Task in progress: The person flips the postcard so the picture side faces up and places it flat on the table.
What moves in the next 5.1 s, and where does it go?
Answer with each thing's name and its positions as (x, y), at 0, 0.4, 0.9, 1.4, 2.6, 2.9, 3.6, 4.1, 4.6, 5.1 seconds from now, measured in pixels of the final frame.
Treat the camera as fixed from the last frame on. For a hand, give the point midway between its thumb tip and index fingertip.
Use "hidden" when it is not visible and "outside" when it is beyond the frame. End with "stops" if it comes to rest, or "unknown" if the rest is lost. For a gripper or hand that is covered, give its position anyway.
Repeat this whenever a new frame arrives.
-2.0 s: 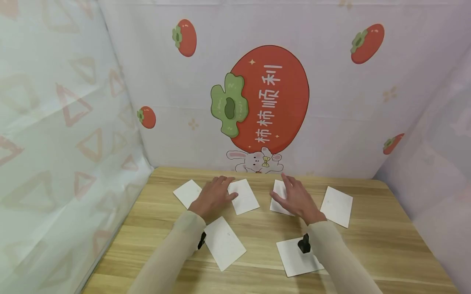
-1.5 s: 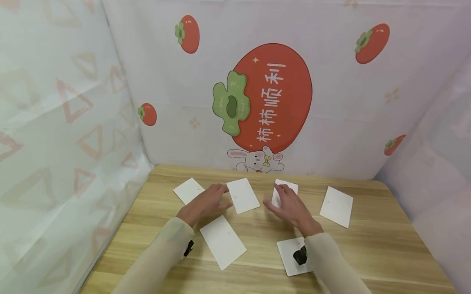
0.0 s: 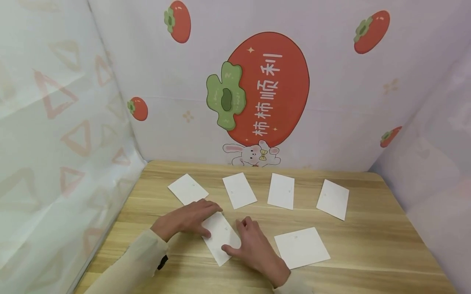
green postcard with three lines of text and white back: (221, 238) (221, 238) (221, 238) (222, 237) (223, 232) (224, 232) (227, 231) (228, 232) (229, 237) (228, 242)
left hand: (215, 225) (215, 230) (214, 230) (216, 231) (215, 221) (212, 220) (209, 224) (209, 229) (209, 242) (206, 242)
right hand: (229, 238) (220, 251) (224, 250) (227, 251) (235, 237) (239, 232) (245, 230) (247, 233) (249, 240) (239, 245)

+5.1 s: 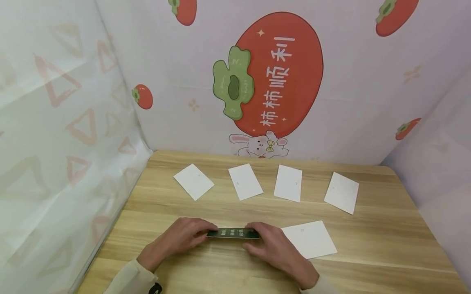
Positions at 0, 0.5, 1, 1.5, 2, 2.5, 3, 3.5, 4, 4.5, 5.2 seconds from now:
left hand: (211, 234) (213, 236) (212, 229) (215, 226) (214, 219) (220, 213) (228, 214) (231, 214) (231, 216) (235, 216) (258, 227)
right hand: (245, 238) (244, 242) (240, 243) (237, 242) (240, 237) (238, 242) (236, 247) (234, 249) (234, 248) (252, 243) (272, 240)

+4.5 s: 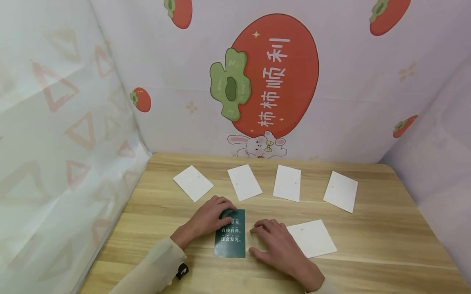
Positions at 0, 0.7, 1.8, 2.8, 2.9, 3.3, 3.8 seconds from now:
left hand: (234, 217) (258, 227) (287, 237) (295, 246) (295, 247) (297, 240) (295, 232)
right hand: (251, 243) (271, 240) (298, 236) (311, 239) (312, 240) (314, 239) (317, 236)

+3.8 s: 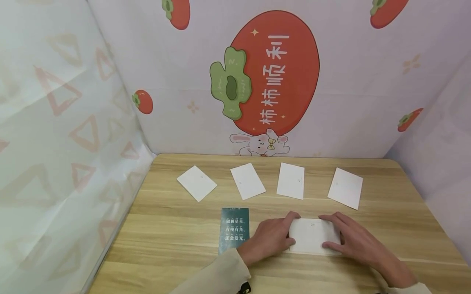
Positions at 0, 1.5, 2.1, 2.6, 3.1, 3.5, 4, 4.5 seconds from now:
left hand: (299, 230) (293, 229) (290, 239) (292, 244) stops
right hand: (322, 234) (329, 237) (331, 246) (327, 250) stops

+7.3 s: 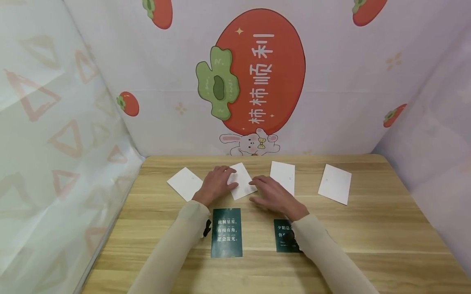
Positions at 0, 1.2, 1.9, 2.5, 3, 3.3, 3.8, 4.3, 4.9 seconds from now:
left hand: (236, 179) (233, 173) (234, 173) (229, 173) (227, 168) (226, 166) (227, 167) (226, 169) (224, 172)
right hand: (250, 193) (242, 193) (237, 194) (240, 191) (245, 187) (247, 185) (248, 183) (250, 181) (251, 180)

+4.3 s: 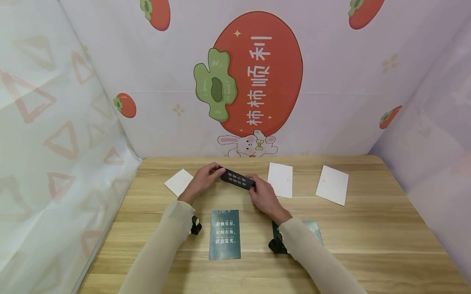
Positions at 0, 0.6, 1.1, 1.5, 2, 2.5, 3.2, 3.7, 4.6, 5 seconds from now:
blue postcard with white back: (237, 179) (236, 182) (234, 185) (233, 188) (236, 184) (236, 191) stops
left hand: (224, 170) (222, 174) (223, 170) (224, 171) (224, 175) (227, 176) (230, 184) stops

